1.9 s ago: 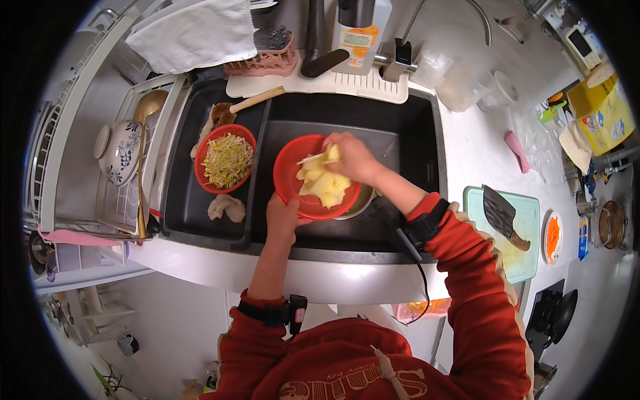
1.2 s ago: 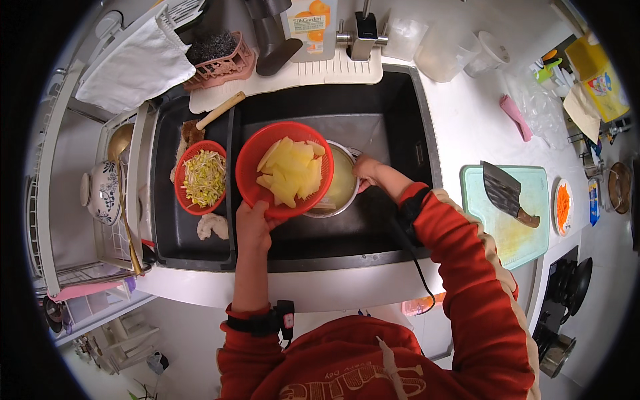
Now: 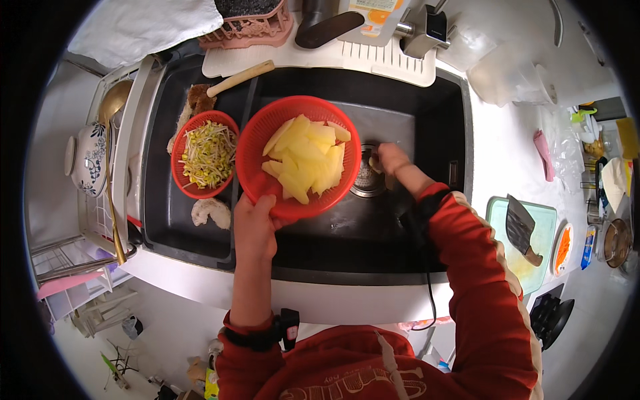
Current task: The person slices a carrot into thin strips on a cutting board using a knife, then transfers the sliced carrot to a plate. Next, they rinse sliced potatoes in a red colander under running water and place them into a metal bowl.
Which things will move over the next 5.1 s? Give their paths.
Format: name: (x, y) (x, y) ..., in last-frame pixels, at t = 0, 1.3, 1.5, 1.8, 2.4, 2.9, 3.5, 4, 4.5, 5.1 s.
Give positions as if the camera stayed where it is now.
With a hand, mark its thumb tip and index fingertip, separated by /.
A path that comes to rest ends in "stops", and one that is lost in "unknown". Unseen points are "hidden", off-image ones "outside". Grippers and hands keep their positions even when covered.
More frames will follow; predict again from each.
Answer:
red colander with potato slices: (298, 157) (278, 149) (281, 151) (284, 151) (271, 135) (284, 127) (296, 131) (290, 157) (308, 201) (325, 178)
handful of potato slices: hidden hidden hidden hidden hidden hidden hidden hidden (349, 133) (335, 176)
left hand: (272, 194)/(272, 175) (252, 191)/(250, 170) (253, 192)/(251, 172) (256, 191)/(257, 172) (242, 178)/(242, 160) (251, 166)/(256, 149) (267, 164)/(269, 148) (264, 189)/(265, 171) (275, 216)/(283, 204) (297, 199)/(299, 186)
right hand: (375, 164)/(375, 162) (344, 154)/(344, 150) (369, 135)/(370, 136) (369, 171)/(370, 173) (341, 153)/(333, 140) (310, 160)/(299, 148) (329, 161)/(328, 153) (331, 141)/(329, 138) (348, 139)/(334, 132) (326, 183)/(319, 172)

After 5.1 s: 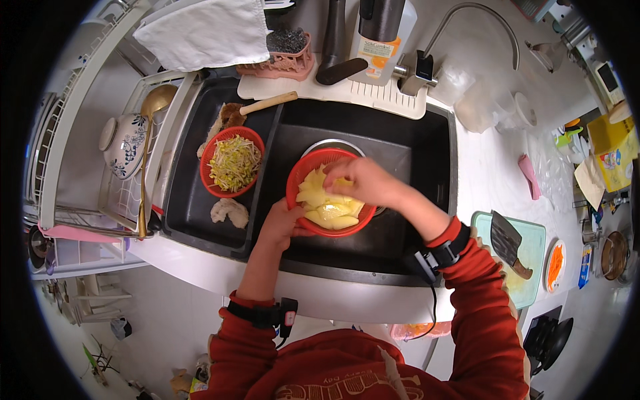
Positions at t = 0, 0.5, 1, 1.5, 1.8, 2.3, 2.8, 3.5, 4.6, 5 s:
red colander with potato slices: (331, 193) (332, 187) (326, 185) (319, 185) (318, 184) (318, 169) (313, 151) (317, 142) (317, 156) (318, 196)
left hand: (306, 207)/(309, 198) (305, 205)/(306, 192) (301, 205)/(302, 191) (293, 204)/(295, 193) (291, 201)/(293, 192) (288, 194)/(293, 184) (278, 175)/(284, 166) (282, 165)/(289, 156) (286, 177)/(292, 170) (290, 209)/(295, 203)
right hand: (332, 192)/(328, 184) (359, 176)/(364, 170) (352, 178)/(356, 172) (379, 136)/(370, 144) (383, 149)/(384, 164) (389, 160)/(381, 164) (346, 192)/(344, 164) (349, 198)/(342, 173) (331, 193)/(326, 176) (334, 178)/(331, 166)

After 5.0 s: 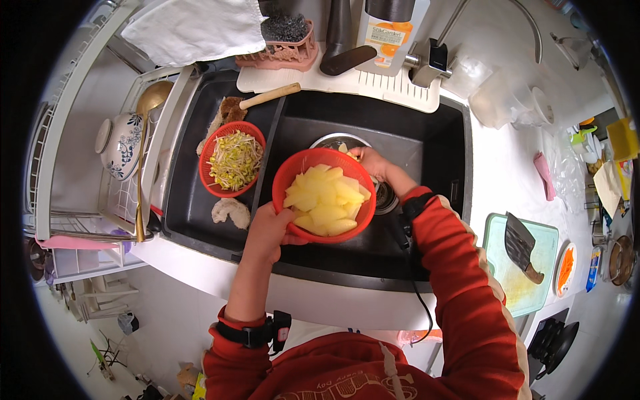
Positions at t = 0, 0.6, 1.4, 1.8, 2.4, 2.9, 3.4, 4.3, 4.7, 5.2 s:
red colander with potato slices: (324, 195) (324, 204) (336, 183) (321, 158) (316, 140) (324, 147) (326, 152) (323, 159) (325, 197) (339, 187)
handful of potato slices: (347, 152) (346, 145) (344, 174) hidden hidden hidden hidden hidden hidden hidden
handful of potato slices: hidden hidden hidden hidden hidden hidden hidden hidden (365, 145) (335, 179)
left hand: (293, 210)/(299, 202) (300, 215)/(305, 208) (302, 204)/(308, 191) (279, 181)/(287, 170) (274, 167)/(284, 155) (285, 171)/(293, 161) (285, 174)/(295, 165) (288, 181)/(297, 174) (288, 209)/(296, 202) (308, 206)/(315, 194)
right hand: (341, 174)/(338, 161) (344, 164)/(338, 151) (371, 140)/(355, 132) (359, 170)/(347, 154) (343, 175)/(344, 153) (335, 189)/(332, 164) (330, 209)/(321, 183) (335, 172)/(335, 167) (349, 143)/(349, 147) (327, 189)/(328, 170)

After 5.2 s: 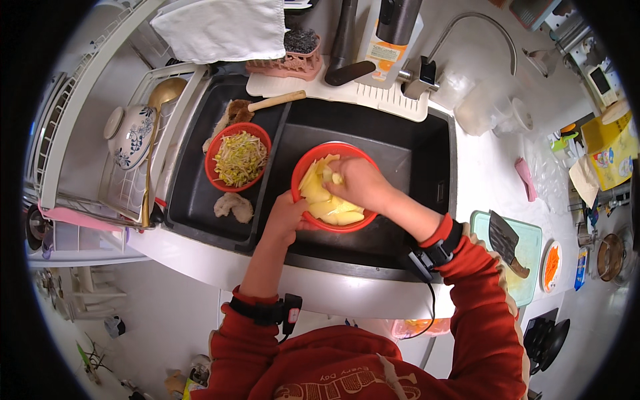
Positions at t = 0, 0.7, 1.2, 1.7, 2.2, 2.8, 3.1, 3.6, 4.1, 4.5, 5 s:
red colander with potato slices: (337, 186) (331, 172) (322, 140) (323, 140) (328, 145) (327, 149) (326, 153) (318, 159) (314, 159) (319, 164) (329, 162)
few potato slices: hidden hidden hidden hidden hidden hidden hidden (372, 177) (370, 149) (368, 118) (358, 151)
left hand: (309, 202)/(314, 192) (299, 190)/(304, 182) (283, 158)/(290, 152) (288, 158)/(295, 151) (292, 161)/(300, 155) (291, 165)/(299, 159) (292, 168)/(298, 164) (285, 173)/(291, 169) (281, 173)/(287, 169) (288, 176)/(293, 171) (295, 174)/(300, 168)
right hand: (328, 185)/(329, 169) (369, 136)/(359, 129) (351, 176)/(344, 173) (339, 184)/(336, 179) (327, 197)/(327, 190) (330, 213)/(332, 202) (337, 183)/(335, 181) (360, 162)/(355, 167) (348, 177)/(347, 178) (363, 121)/(365, 129) (379, 111)/(370, 114)

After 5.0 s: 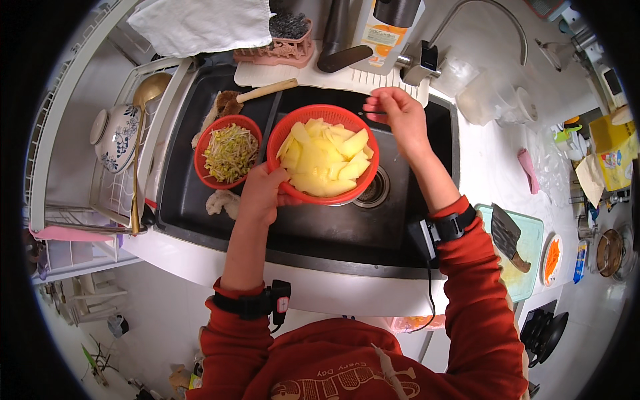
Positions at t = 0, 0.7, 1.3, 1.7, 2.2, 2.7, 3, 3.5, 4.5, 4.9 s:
red colander with potato slices: (323, 154) (313, 131) (309, 126) (310, 129) (313, 129) (317, 131) (317, 136) (320, 139) (305, 152) (321, 158)
few potato slices: hidden hidden hidden hidden hidden (328, 196) (338, 198) (349, 189) (375, 174) (341, 143)
left hand: (287, 169)/(293, 161) (275, 149)/(283, 143) (274, 146)/(282, 142) (275, 148)/(283, 141) (277, 148)/(284, 142) (280, 147)/(288, 143) (282, 150)/(289, 147) (284, 154)/(291, 150) (272, 170)/(277, 163) (288, 172)/(293, 167)
right hand: (377, 99)/(367, 102) (326, 169)/(317, 152) (317, 172)/(316, 157) (310, 187)/(309, 172) (312, 195)/(313, 184) (323, 210)/(320, 202) (328, 194)/(325, 185) (338, 168)/(333, 174) (366, 162)/(357, 158) (344, 133)/(326, 124)

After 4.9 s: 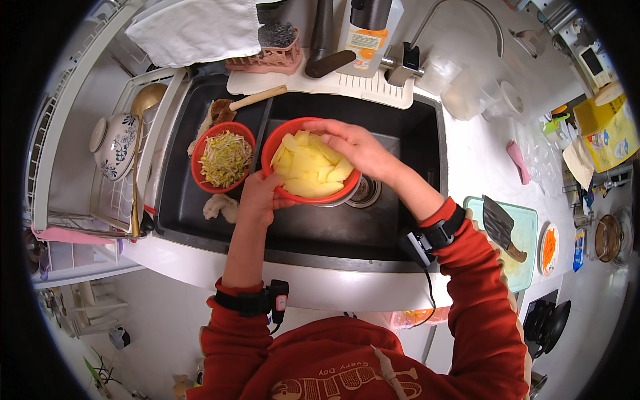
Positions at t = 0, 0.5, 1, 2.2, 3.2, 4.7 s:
red colander with potato slices: (312, 160) (298, 141) (299, 139) (302, 136) (297, 134) (279, 149)
metal bowl: (335, 201) (335, 201) (335, 201) (335, 201) (326, 184) (331, 180)
left hand: (281, 175)/(286, 170) (260, 162)/(267, 154) (264, 160)/(271, 153) (267, 157)/(274, 150) (261, 156)/(268, 148) (244, 173)/(248, 162)
right hand: (333, 134)/(315, 126) (340, 156)/(333, 154) (338, 179)/(335, 177) (329, 171)/(328, 171) (331, 157)/(326, 162) (347, 157)/(346, 153)

